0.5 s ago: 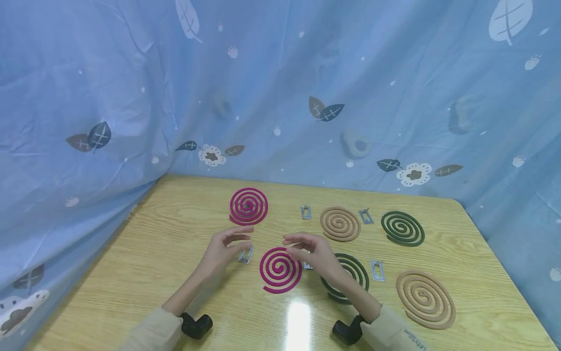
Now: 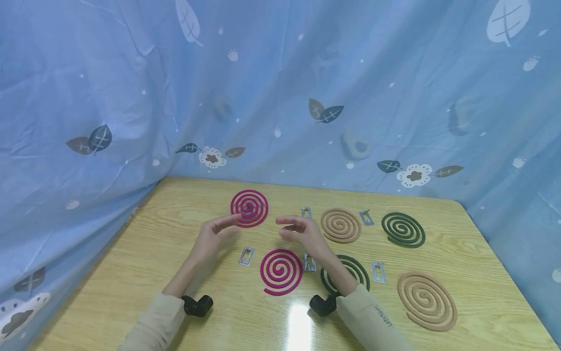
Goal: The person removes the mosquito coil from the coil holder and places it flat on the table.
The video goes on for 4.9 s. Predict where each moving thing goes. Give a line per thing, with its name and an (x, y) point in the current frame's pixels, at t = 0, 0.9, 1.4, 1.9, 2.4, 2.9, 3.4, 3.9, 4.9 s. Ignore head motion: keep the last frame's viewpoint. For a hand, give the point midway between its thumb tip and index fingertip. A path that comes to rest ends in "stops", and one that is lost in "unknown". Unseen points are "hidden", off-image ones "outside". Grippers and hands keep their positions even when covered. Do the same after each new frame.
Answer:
magenta spiral mosquito coil: (249, 208) (249, 208) (250, 209) (249, 207) (248, 206) (250, 207) (256, 209) (262, 214) (268, 220)
left hand: (240, 223) (230, 205) (232, 206) (234, 206) (233, 205) (233, 205) (238, 210) (245, 216) (250, 220)
right hand: (278, 227) (271, 209) (270, 207) (267, 207) (267, 205) (268, 207) (274, 208) (282, 215) (287, 219)

